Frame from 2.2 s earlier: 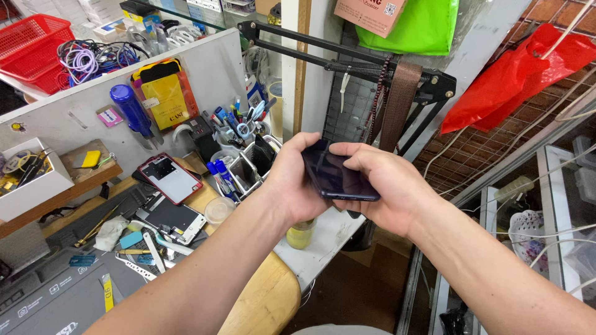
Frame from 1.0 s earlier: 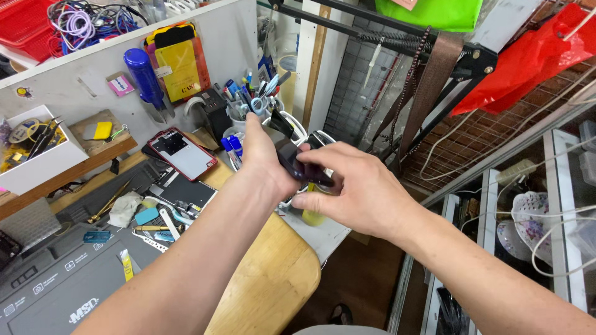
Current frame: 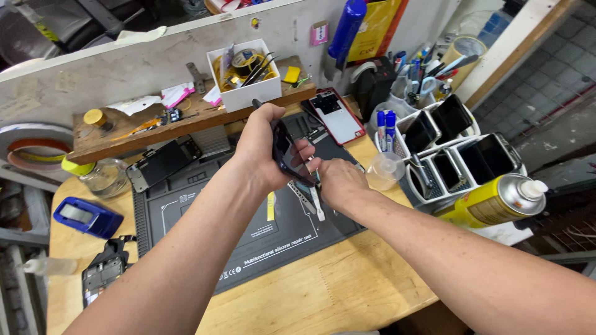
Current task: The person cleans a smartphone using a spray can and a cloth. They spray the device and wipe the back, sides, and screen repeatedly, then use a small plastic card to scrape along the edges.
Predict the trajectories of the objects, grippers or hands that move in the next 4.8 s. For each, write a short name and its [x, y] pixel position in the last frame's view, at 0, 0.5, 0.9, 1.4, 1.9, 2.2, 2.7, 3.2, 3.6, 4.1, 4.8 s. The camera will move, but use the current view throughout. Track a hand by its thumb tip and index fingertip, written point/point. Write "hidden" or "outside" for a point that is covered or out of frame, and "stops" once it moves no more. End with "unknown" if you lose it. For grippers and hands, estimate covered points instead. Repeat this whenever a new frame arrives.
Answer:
dark blue OPPO smartphone: [287, 149] [355, 133] [414, 178] [451, 164] [469, 135] [476, 126] [451, 134] [448, 131] [427, 124] [423, 130] [435, 135]
white and teal toothbrush: [318, 182] [424, 182] [588, 210] [538, 195] [545, 197] outside outside outside [551, 164] [513, 159] outside
left hand: [281, 110]/[295, 126] [328, 81]/[371, 107] [380, 139]/[445, 163] [424, 150]/[479, 156] [443, 122]/[480, 124] [455, 111]/[503, 114] [435, 114]/[488, 108] [424, 99]/[470, 104] [423, 90]/[466, 84] [429, 98]/[467, 87] [414, 122]/[462, 123]
right hand: [333, 184]/[326, 180] [412, 195]/[405, 183] [592, 215]/[566, 214] [537, 212]/[537, 178] [550, 212]/[544, 175] outside outside outside outside [574, 187]/[589, 126] outside

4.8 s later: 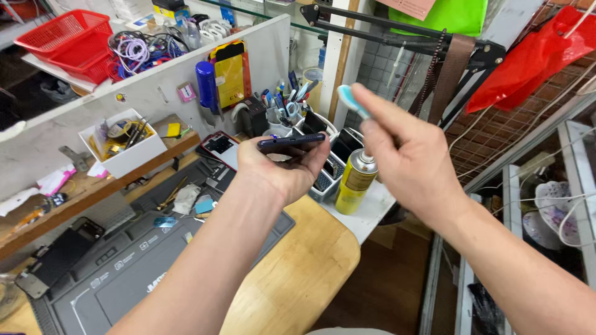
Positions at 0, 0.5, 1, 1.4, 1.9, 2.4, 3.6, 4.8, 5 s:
dark blue OPPO smartphone: [292, 144] [289, 145] [292, 146] [306, 132] [338, 127] [349, 126] [354, 123] [350, 129] [359, 133]
white and teal toothbrush: [364, 114] [383, 157] [378, 167] [377, 166] [379, 127] [401, 132] [437, 98] [411, 133] [441, 118]
left hand: [274, 140]/[305, 131] [275, 142]/[300, 129] [279, 143]/[300, 131] [298, 124]/[311, 123] [329, 109]/[347, 108] [342, 106]/[379, 105] [320, 104]/[359, 104] [337, 118]/[370, 109] [323, 114]/[360, 114]
right hand: [349, 134]/[340, 92] [393, 165]/[388, 144] [379, 177]/[372, 157] [381, 176]/[371, 155] [387, 135]/[379, 91] [428, 133]/[420, 80] [428, 127]/[423, 83] [426, 147]/[421, 103] [420, 139]/[415, 94]

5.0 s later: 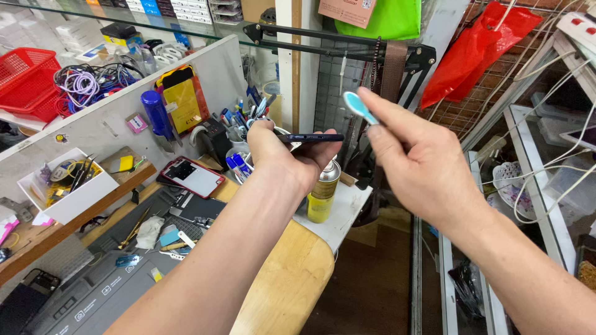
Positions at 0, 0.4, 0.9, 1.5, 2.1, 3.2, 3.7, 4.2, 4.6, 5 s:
dark blue OPPO smartphone: [310, 139] [283, 134] [281, 129] [287, 128] [293, 131] [320, 132] [290, 137] [267, 147] [273, 142] [276, 140]
white and teal toothbrush: [371, 119] [317, 139] [312, 117] [319, 124] [329, 127] [367, 126] [393, 129] [336, 164] stops
left hand: [271, 125]/[308, 120] [256, 112]/[286, 96] [240, 112]/[278, 98] [250, 113]/[290, 101] [255, 121]/[297, 113] [297, 124]/[326, 111] [258, 132]/[298, 131] [244, 141]/[270, 130] [260, 137]/[274, 125] [267, 136]/[280, 127]
right hand: [355, 141]/[345, 99] [338, 141]/[323, 100] [322, 139]/[312, 96] [336, 132]/[328, 88] [338, 135]/[328, 96] [366, 136]/[350, 93] [388, 141]/[378, 121] [337, 170]/[330, 151] stops

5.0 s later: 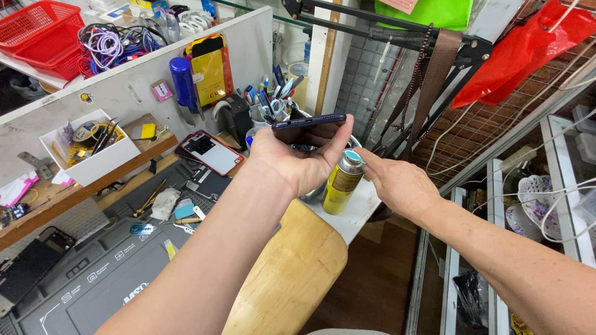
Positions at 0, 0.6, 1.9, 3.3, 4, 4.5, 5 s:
dark blue OPPO smartphone: [308, 128] [333, 124] [318, 119] [304, 166] [309, 150] [302, 164] [261, 182]
white and teal toothbrush: [360, 160] [436, 101] [407, 128] [390, 160] [405, 218] [361, 247] [307, 202]
left hand: [298, 124]/[315, 115] [304, 119]/[331, 116] [295, 109]/[336, 104] [283, 155]/[313, 152] [292, 141]/[327, 137] [299, 143]/[319, 145] [259, 181]/[267, 164]
right hand: [365, 171]/[358, 151] [405, 131]/[394, 87] [372, 117]/[355, 66] [371, 177]/[367, 146] [395, 175]/[376, 182] [346, 225]/[340, 223] [307, 202]/[301, 202]

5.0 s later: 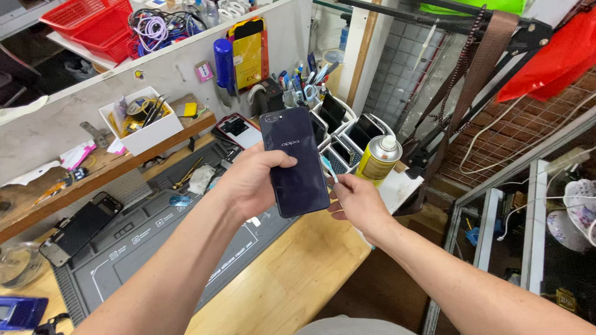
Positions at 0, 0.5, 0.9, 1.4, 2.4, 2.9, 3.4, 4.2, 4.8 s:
dark blue OPPO smartphone: [294, 162] [305, 163] [308, 188] [325, 200] [327, 213] [292, 205] [289, 208] [274, 243] [275, 231]
white and teal toothbrush: [339, 184] [334, 223] [321, 214] stops
small white cloth: [200, 180] [200, 180] [200, 180] [200, 180] [322, 195] [390, 152] [372, 156] [375, 170] [285, 219]
left hand: [293, 160]/[301, 145] [305, 162]/[311, 148] [298, 158]/[313, 160] [278, 170]/[279, 171] [327, 189]/[323, 188] [286, 194]/[294, 195] [289, 199]/[293, 197] [275, 232]/[262, 219] [282, 256]/[263, 220]
right hand: [335, 187]/[328, 187] [332, 204]/[335, 206] [345, 172]/[335, 179] [337, 183]/[334, 188] [335, 189]/[328, 186] [403, 144]/[403, 137] [387, 146]/[388, 140] [379, 152]/[382, 146] [300, 214]/[300, 210]

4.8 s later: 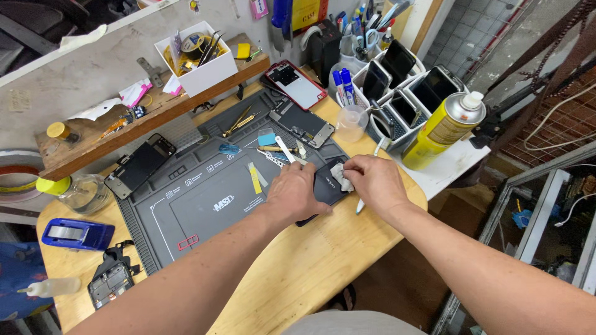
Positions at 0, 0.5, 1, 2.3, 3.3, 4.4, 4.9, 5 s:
dark blue OPPO smartphone: [322, 189] [322, 181] [310, 195] [310, 200] [323, 191] [328, 188] [354, 126] [365, 134]
small white cloth: [342, 177] [328, 167] [316, 172] [310, 165] [340, 160] [376, 155] [370, 128] [387, 96]
left hand: [328, 215]/[310, 176] [323, 206]/[311, 170] [317, 199]/[310, 168] [320, 197]/[304, 180] [323, 197]/[305, 173] [329, 189]/[318, 173] [352, 106]/[361, 107] [362, 106]/[372, 107]
right hand: [349, 175]/[350, 170] [342, 178]/[342, 173] [332, 178]/[333, 176] [326, 169]/[328, 167] [346, 172]/[349, 172] [392, 159]/[394, 159] [382, 110]/[375, 115] [391, 84]/[380, 95]

